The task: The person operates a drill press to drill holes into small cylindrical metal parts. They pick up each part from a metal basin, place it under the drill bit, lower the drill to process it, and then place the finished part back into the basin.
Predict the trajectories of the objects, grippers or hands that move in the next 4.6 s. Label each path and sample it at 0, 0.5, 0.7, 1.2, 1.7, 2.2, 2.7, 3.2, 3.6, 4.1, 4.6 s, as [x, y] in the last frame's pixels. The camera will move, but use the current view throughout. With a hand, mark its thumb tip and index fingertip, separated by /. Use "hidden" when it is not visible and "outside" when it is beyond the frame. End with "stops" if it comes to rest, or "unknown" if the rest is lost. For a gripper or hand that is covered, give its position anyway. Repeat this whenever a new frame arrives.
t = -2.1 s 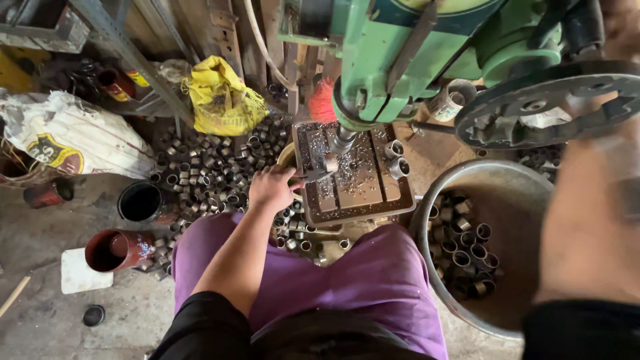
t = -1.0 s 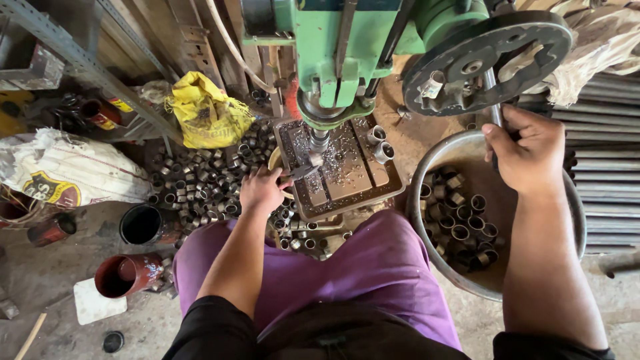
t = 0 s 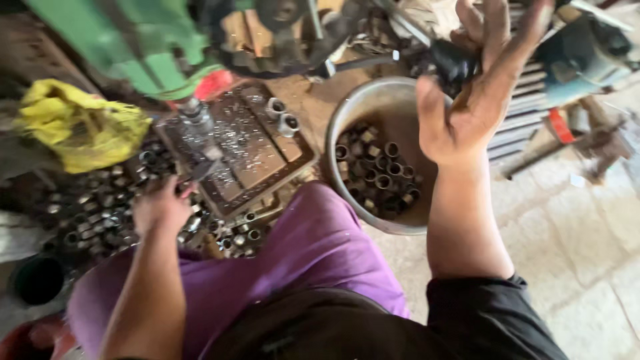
red-handled pliers: [195, 176] [137, 215] [116, 239] [183, 206] [264, 205] [252, 203] [204, 181] [207, 177] stops
drill press feed lever with black knob: [420, 36] [428, 26] [428, 26] [428, 26] [428, 26] [428, 26] [428, 26] [418, 7] [372, 73] [397, 54] [367, 70]
small cylindrical metal sleeve: [212, 153] [160, 187] hidden hidden hidden hidden hidden hidden hidden hidden hidden
small cylindrical metal sleeve: hidden hidden hidden [364, 166] [297, 184] [275, 183] [218, 159] [222, 154] stops
left hand: [186, 190]/[176, 180] [139, 231]/[128, 222] [132, 242]/[101, 244] [179, 224]/[180, 212] [241, 227]/[247, 212] [228, 222]/[227, 212] [195, 195]/[181, 183] [200, 189]/[187, 176] [200, 189]/[188, 176] stops
right hand: [407, 95]/[499, 21] [391, 199]/[397, 199] [392, 210]/[396, 206] [367, 158]/[368, 151] [303, 171]/[312, 183] [298, 176]/[304, 184] [347, 163]/[350, 150] [394, 87]/[395, 80] [365, 87]/[365, 82] [392, 76]/[396, 74] [362, 82]/[366, 82]

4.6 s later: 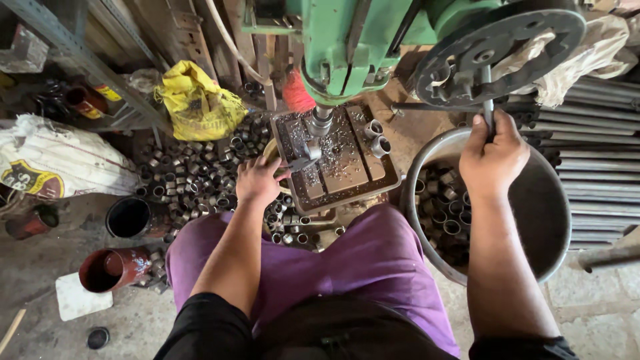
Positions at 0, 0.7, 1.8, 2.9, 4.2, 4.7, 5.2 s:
red-handled pliers: [295, 165] [295, 165] [296, 166] [294, 165] [296, 167] [293, 164] [274, 162]
drill press feed lever with black knob: [488, 108] [486, 106] [483, 107] [465, 120] [484, 94] [527, 96] [584, 91]
small cylindrical metal sleeve: [313, 150] [313, 150] [313, 150] [313, 149] [315, 153] [312, 150] [294, 148]
left hand: [289, 173]/[279, 163] [289, 174]/[280, 162] [291, 174]/[280, 166] [284, 173]/[279, 161] [290, 175]/[277, 165] [286, 172]/[278, 163] [256, 184]/[256, 166]
right hand: [481, 118]/[485, 119] [477, 117]/[481, 113] [473, 112]/[479, 105] outside [475, 112]/[473, 107] [540, 127]/outside [525, 165]/[563, 153]

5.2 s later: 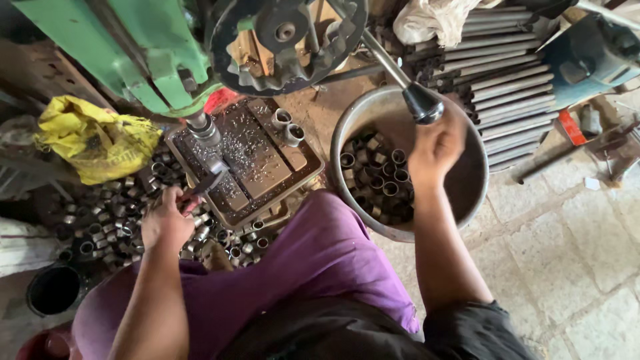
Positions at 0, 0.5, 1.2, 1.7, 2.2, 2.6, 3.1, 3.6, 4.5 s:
red-handled pliers: [200, 188] [141, 237] [152, 219] [246, 215] [276, 205] [275, 208] [273, 210] [266, 210] [229, 185]
small cylindrical metal sleeve: hidden hidden hidden [344, 172] [303, 188] [298, 190] [296, 191] [289, 191] [242, 164]
left hand: [187, 217]/[181, 198] [148, 247]/[132, 240] [161, 243]/[150, 231] [225, 237]/[231, 228] [261, 226]/[265, 215] [258, 231]/[265, 216] [255, 235]/[262, 221] [248, 232]/[244, 216] [223, 194]/[209, 192]
right hand: [423, 129]/[450, 109] [368, 192]/[377, 183] [372, 185]/[376, 178] [353, 169]/[348, 165] [309, 181]/[307, 178] [307, 195]/[301, 178] [306, 197]/[300, 180] [299, 198]/[292, 179] [411, 74]/[419, 49]

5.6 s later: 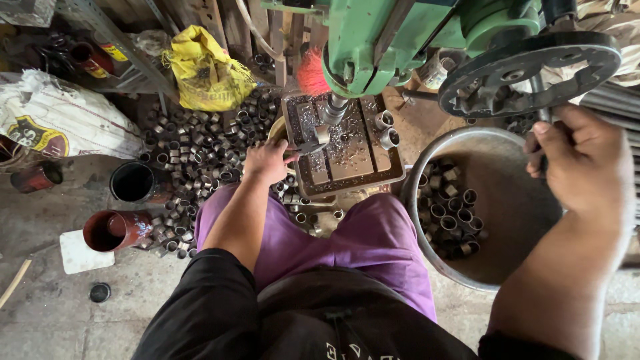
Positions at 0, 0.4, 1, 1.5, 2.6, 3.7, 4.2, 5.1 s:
drill press feed lever with black knob: [544, 110] [514, 111] [515, 112] [510, 109] [501, 114] [505, 126] outside [526, 114]
right hand: [536, 126]/[530, 133] [502, 122]/[498, 135] [502, 122]/[499, 128] [500, 117]/[502, 118] [492, 116]/[494, 119] outside [584, 54]/outside [511, 130]/[518, 104]

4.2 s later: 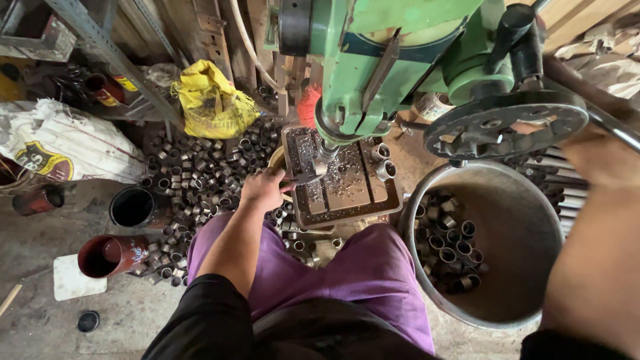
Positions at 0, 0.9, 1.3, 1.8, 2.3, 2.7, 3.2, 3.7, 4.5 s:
red-handled pliers: [300, 179] [298, 181] [297, 179] [297, 180] [282, 172] [234, 182] [233, 186] [291, 207] [327, 219]
drill press feed lever with black knob: [610, 124] [508, 162] [495, 157] [477, 173] [598, 153] stops
small cylindrical metal sleeve: [320, 167] [318, 168] [318, 168] [316, 168] [302, 161] [263, 175] hidden hidden hidden
small cylindrical metal sleeve: hidden hidden hidden hidden hidden hidden hidden [430, 236] [360, 212]
left hand: [288, 187]/[283, 177] [282, 188]/[278, 178] [281, 187]/[276, 175] [282, 190]/[278, 178] [263, 185]/[264, 166] [219, 198]/[219, 181] [224, 203]/[220, 188] [278, 216]/[275, 210] [301, 228]/[306, 223]
right hand: [555, 114]/[569, 53] [495, 176]/[501, 152] [477, 171]/[484, 159] [554, 209]/[629, 197] [552, 228]/[638, 223] [457, 255]/[461, 251] [450, 261]/[452, 261] [441, 240]/[438, 235] [365, 207]/[366, 203]

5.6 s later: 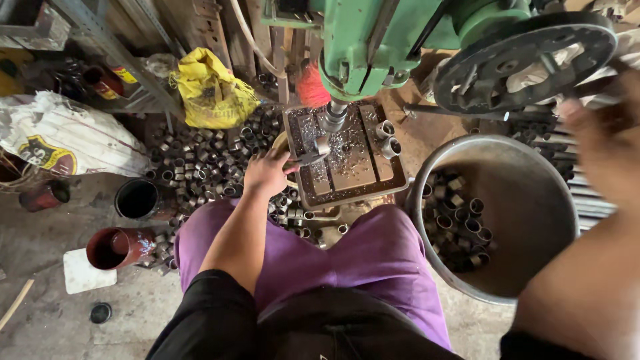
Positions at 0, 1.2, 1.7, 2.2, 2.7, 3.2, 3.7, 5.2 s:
drill press feed lever with black knob: [560, 85] [528, 103] [517, 108] [508, 112] [500, 106] [497, 108] [495, 101] [554, 96]
right hand: [556, 111]/[570, 91] [519, 117]/[514, 114] [502, 123]/[499, 122] [502, 121]/[495, 136] [493, 114]/[486, 132] [491, 112]/[481, 130] [490, 109]/[477, 119] [524, 115]/[543, 107]

